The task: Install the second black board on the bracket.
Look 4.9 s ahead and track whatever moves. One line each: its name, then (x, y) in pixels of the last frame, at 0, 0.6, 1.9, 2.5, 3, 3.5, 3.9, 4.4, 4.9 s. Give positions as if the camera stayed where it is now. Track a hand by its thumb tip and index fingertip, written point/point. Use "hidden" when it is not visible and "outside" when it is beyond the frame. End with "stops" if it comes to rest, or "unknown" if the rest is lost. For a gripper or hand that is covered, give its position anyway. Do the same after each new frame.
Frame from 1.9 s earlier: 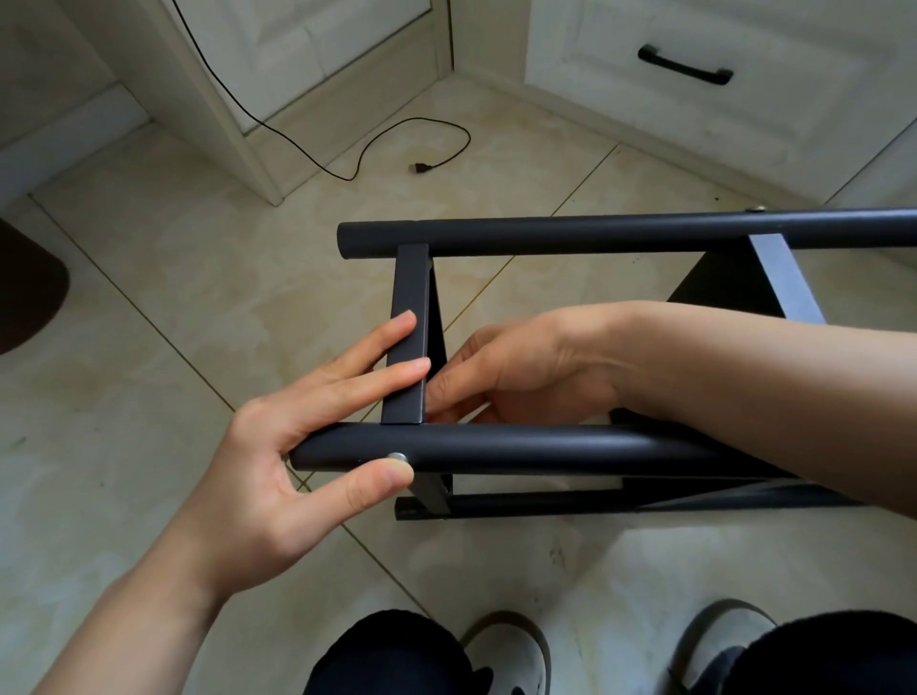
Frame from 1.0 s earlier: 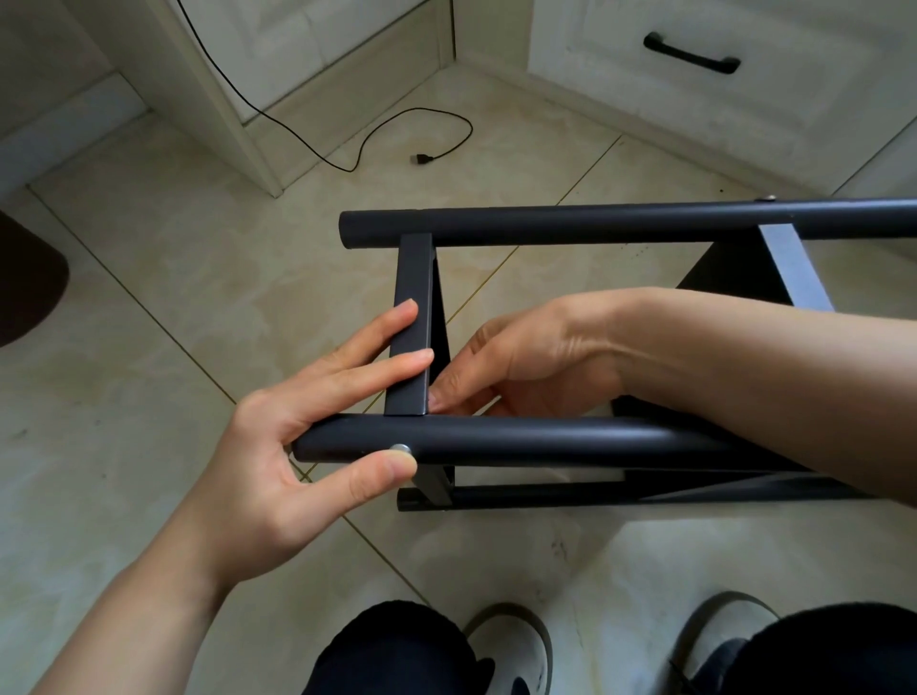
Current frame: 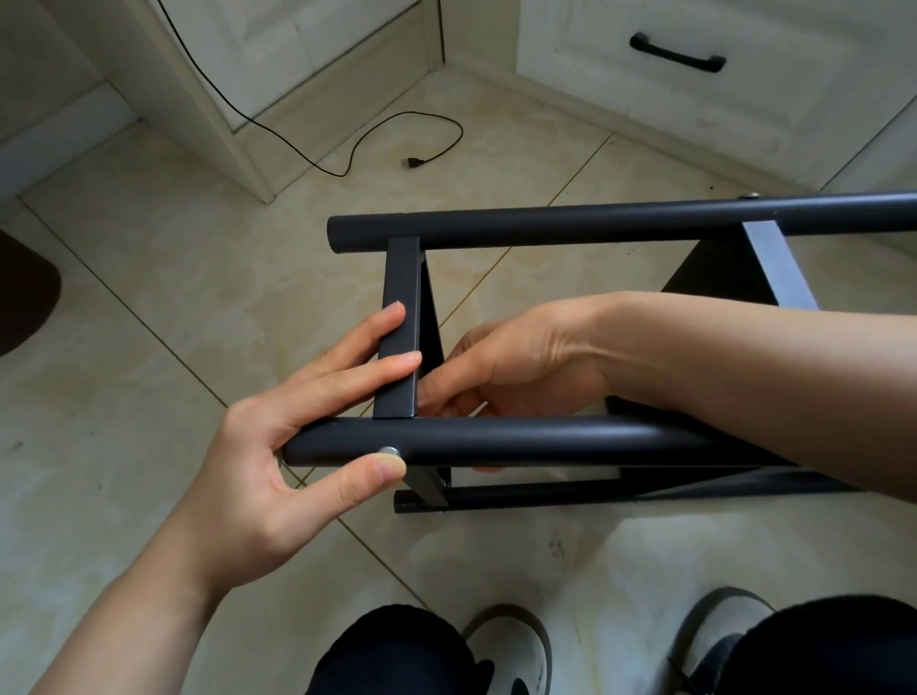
black three-tier shelf rack: (712, 279) (715, 283) (706, 289) (715, 288) (713, 288) (711, 294) stops
left hand: (397, 459)/(416, 352) (395, 466)/(415, 353) (396, 474)/(416, 371) (396, 474)/(412, 373) stops

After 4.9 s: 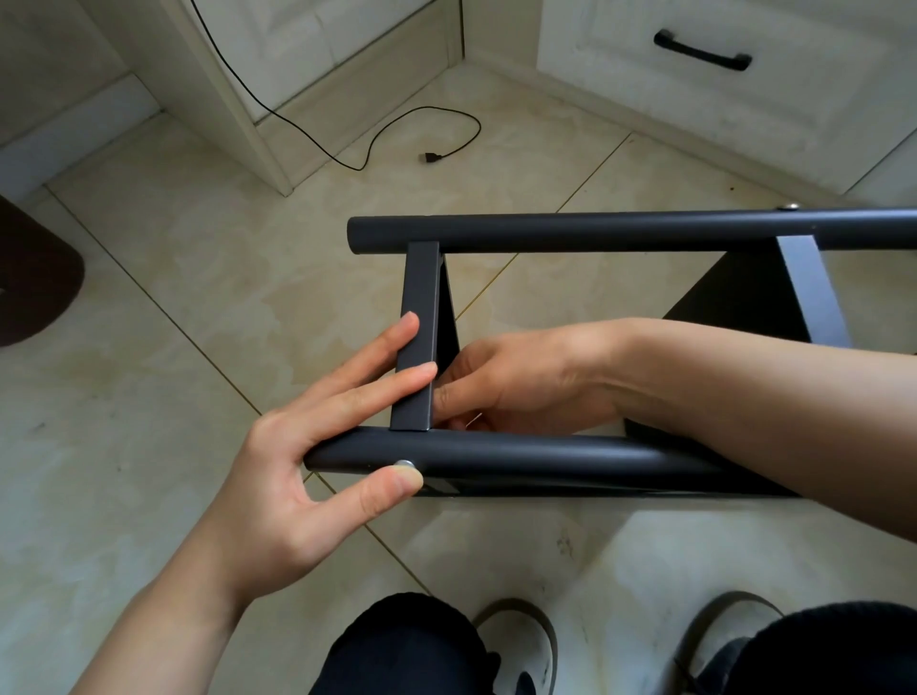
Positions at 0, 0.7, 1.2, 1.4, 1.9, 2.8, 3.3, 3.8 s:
black three-tier shelf rack: (734, 298) (764, 309) (816, 350) (802, 351) (796, 343) hidden hidden hidden
left hand: (416, 469)/(431, 369) (417, 471)/(428, 367) (404, 475)/(337, 350) (371, 438)/(385, 392) (408, 385)/(422, 348) unknown
right hand: (411, 419)/(401, 437) (433, 404)/(439, 433) (575, 479)/(529, 425) (594, 462)/(535, 422) (607, 430)/(541, 388) unknown

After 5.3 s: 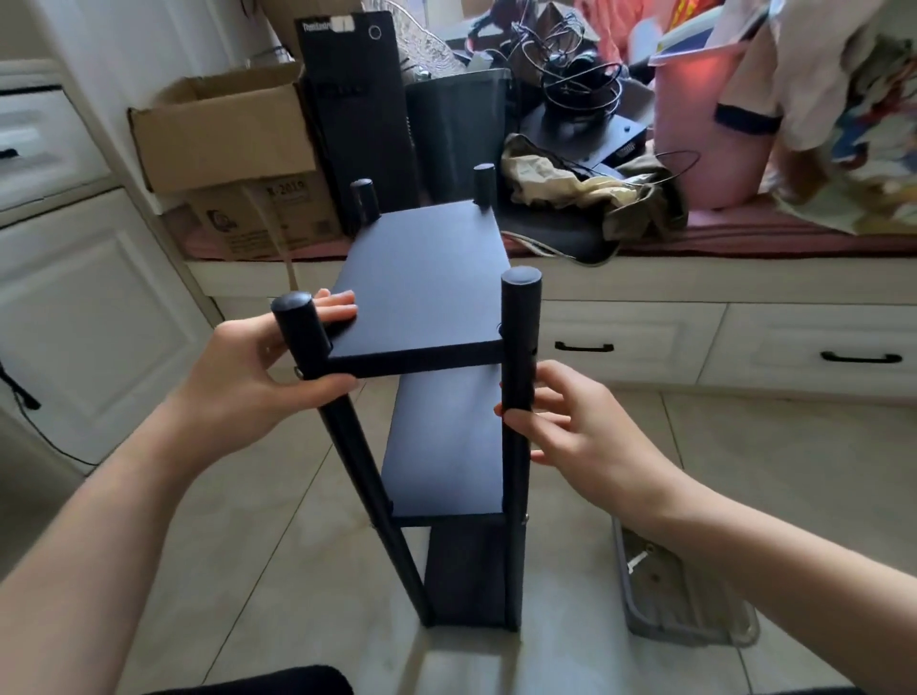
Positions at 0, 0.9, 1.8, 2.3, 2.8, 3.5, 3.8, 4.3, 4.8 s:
black three-tier shelf rack: (447, 444) (426, 441) (417, 448) (421, 450) (434, 459) (485, 456) (488, 450) stops
translucent gray plastic bin: (681, 590) (681, 590) (681, 590) (681, 590) (681, 590) (681, 590) (679, 552) (673, 557) (605, 585)
left hand: (348, 392)/(351, 307) (410, 396)/(413, 320) (452, 356)/(442, 305) (450, 361)/(438, 306) (485, 375)/(442, 309) (525, 357)/(477, 304) (501, 356)/(482, 316) (543, 383)/(506, 392) (474, 319)/(510, 328)
right hand: (505, 408)/(500, 393) (465, 408)/(469, 381) (476, 304)/(463, 283) (472, 310)/(465, 278) (474, 308)/(483, 270) (599, 494)/(605, 504) (593, 550)/(621, 543) (614, 573)/(626, 566) (562, 612)/(563, 601)

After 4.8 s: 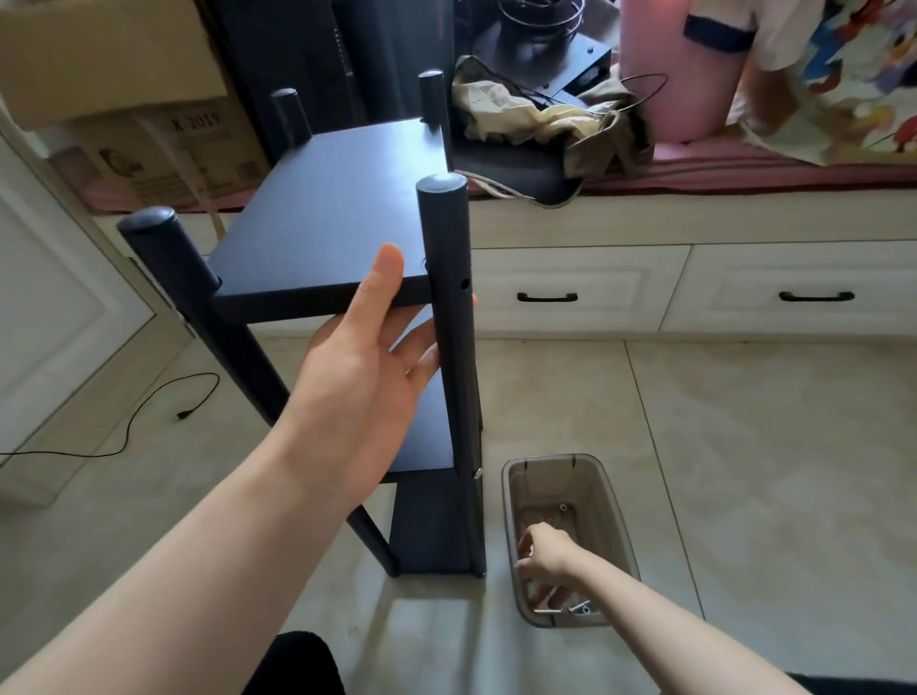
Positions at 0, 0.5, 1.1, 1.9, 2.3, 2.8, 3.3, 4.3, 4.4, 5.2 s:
black three-tier shelf rack: (427, 423) (426, 418) (434, 402) (424, 429) (411, 427) (403, 422) (400, 420) (396, 420) (396, 423) (405, 426)
long silver bolt: (547, 610) (547, 610) (542, 568) (533, 493) (469, 442) (470, 287) (469, 285) (434, 274) (437, 275) (445, 275)
left hand: (392, 258)/(445, 271) (408, 266)/(459, 278) (404, 262)/(462, 272) (406, 260)/(456, 269) (411, 275)/(451, 275) stops
right hand: (525, 567)/(527, 556) (566, 553)/(567, 547) (551, 590)/(544, 580) (547, 480)/(545, 484) (483, 428)/(476, 446) (501, 338)/(489, 284) (511, 322)/(495, 290) (463, 293)/(466, 286) (463, 296)/(463, 286) (473, 299)/(467, 280)

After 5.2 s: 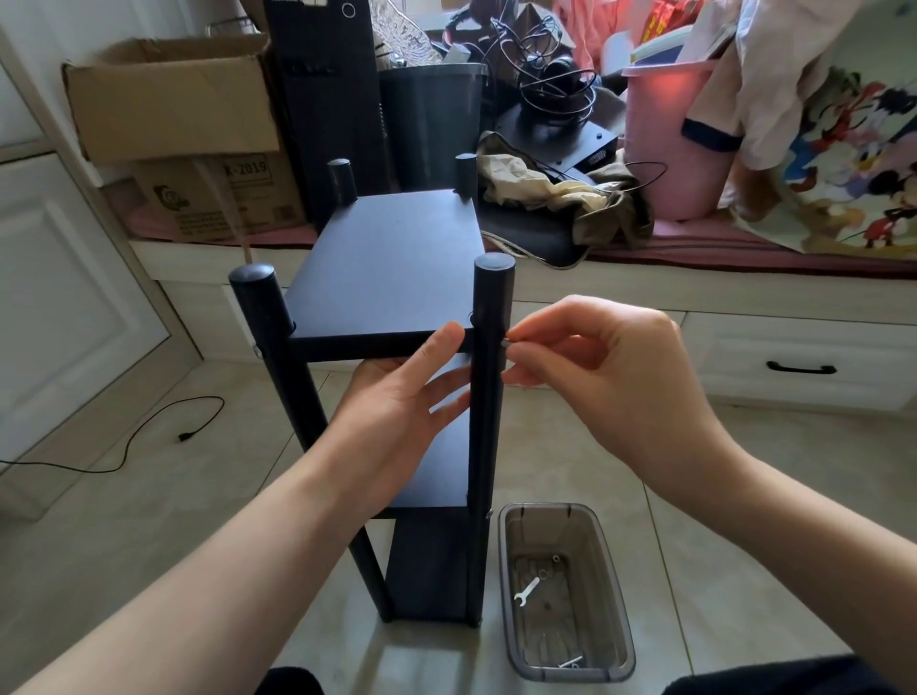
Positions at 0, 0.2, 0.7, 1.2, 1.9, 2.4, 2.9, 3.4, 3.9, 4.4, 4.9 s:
black three-tier shelf rack: (437, 461) (434, 462) (434, 460) (431, 465) (435, 464) (429, 464) (433, 470) (443, 474) (446, 471) (451, 472) (463, 454)
left hand: (455, 330)/(486, 333) (455, 331)/(481, 333) (454, 334)/(481, 334) (453, 333)/(480, 334) (454, 333)/(482, 337) (452, 340)/(475, 328) (489, 367)/(437, 313) (506, 333)/(472, 306) (508, 340)/(459, 295) (506, 336)/(461, 296) (503, 339)/(461, 302)
right hand: (508, 356)/(506, 341) (510, 357)/(511, 342) (502, 359)/(506, 342) (505, 355)/(521, 351) (505, 348)/(508, 344) (493, 346)/(489, 271) (495, 344)/(474, 302) (505, 270)/(479, 306) (508, 307)/(482, 319) (543, 494)/(543, 505) (557, 584)/(559, 584)

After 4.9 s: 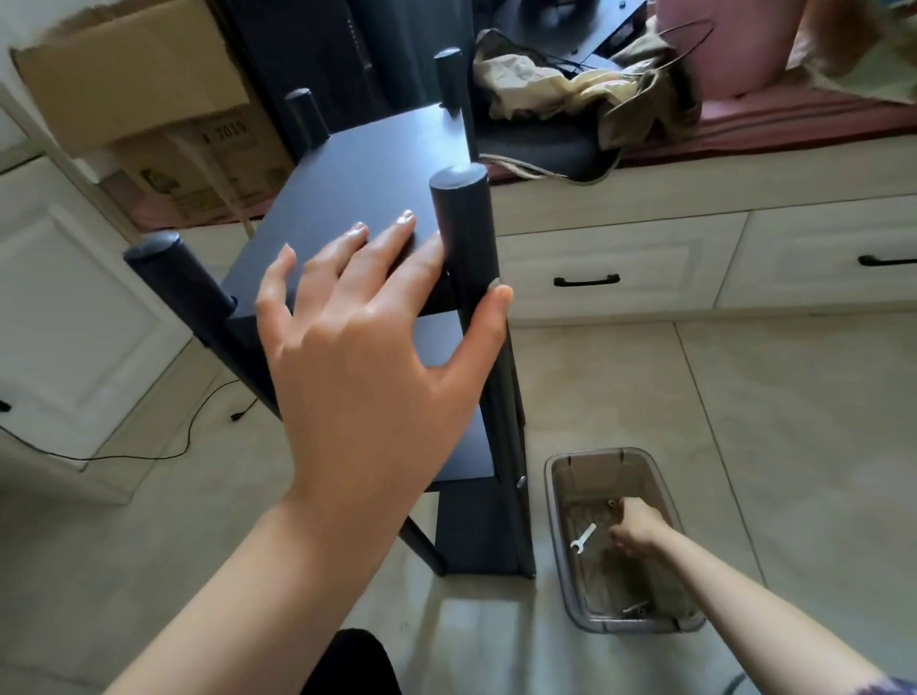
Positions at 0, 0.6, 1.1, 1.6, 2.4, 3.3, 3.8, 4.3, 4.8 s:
black three-tier shelf rack: (461, 430) (477, 408) (475, 414) (453, 431) (215, 433) (282, 475) (294, 495) (300, 499) (292, 500)
long silver bolt: (494, 285) (490, 285) (498, 285) hidden hidden hidden (206, 636) (219, 647) (217, 658)
left hand: (490, 279)/(439, 240) (488, 279)/(436, 243) (492, 277)/(437, 242) (471, 273)/(429, 237) (57, 321)/outside (169, 609)/(150, 608) (199, 642)/(191, 643) (211, 655)/(200, 658) (226, 658)/(210, 591)
right hand: (614, 530)/(615, 531) (614, 514)/(606, 514) (611, 494)/(610, 500) (510, 389)/(507, 398) (260, 381)/(268, 396) (281, 506)/(284, 512) (298, 535)/(302, 542) (307, 548)/(309, 554) (267, 590)/(262, 595)

